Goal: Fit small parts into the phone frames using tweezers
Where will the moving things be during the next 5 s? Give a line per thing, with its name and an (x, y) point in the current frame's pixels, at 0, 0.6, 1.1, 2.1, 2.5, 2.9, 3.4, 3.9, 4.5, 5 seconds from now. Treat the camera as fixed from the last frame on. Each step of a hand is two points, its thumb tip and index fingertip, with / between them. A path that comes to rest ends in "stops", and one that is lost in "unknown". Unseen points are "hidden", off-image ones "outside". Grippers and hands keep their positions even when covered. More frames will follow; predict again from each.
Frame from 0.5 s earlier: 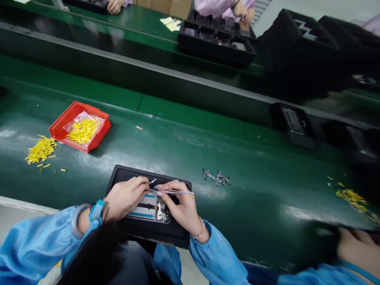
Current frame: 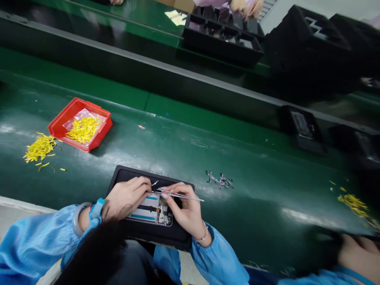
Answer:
metal tweezers: (180, 196) (177, 198) (179, 199) (178, 196) (179, 196) (185, 195) (181, 200) (182, 199) (174, 204) (181, 202)
small black and silver flex part: (154, 184) (153, 185) (153, 191) (154, 191) (156, 192) hidden hidden hidden hidden hidden
left hand: (150, 191)/(149, 193) (146, 191)/(148, 194) (131, 199)/(148, 197) (135, 200)/(149, 198) (138, 199)/(151, 198) (139, 197)/(148, 196) (140, 197)/(149, 195) stops
right hand: (165, 194)/(170, 194) (162, 196)/(161, 193) (164, 196)/(159, 198) (163, 195)/(161, 195) (164, 194)/(162, 194) (170, 194)/(172, 193) (165, 198)/(165, 198) (166, 197)/(167, 198) (161, 198)/(157, 199) (167, 198)/(168, 205)

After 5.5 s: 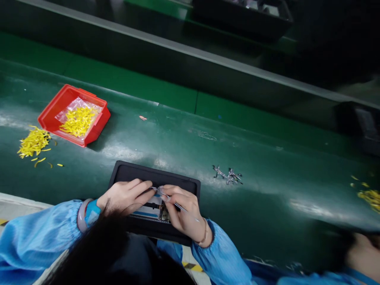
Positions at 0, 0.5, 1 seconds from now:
metal tweezers: (179, 207) (198, 208) (227, 222)
left hand: (144, 193)/(153, 191) (146, 188)/(152, 185) (143, 185)/(153, 184)
right hand: (166, 198)/(164, 207) (180, 197)/(187, 205) (205, 215)/(213, 211)

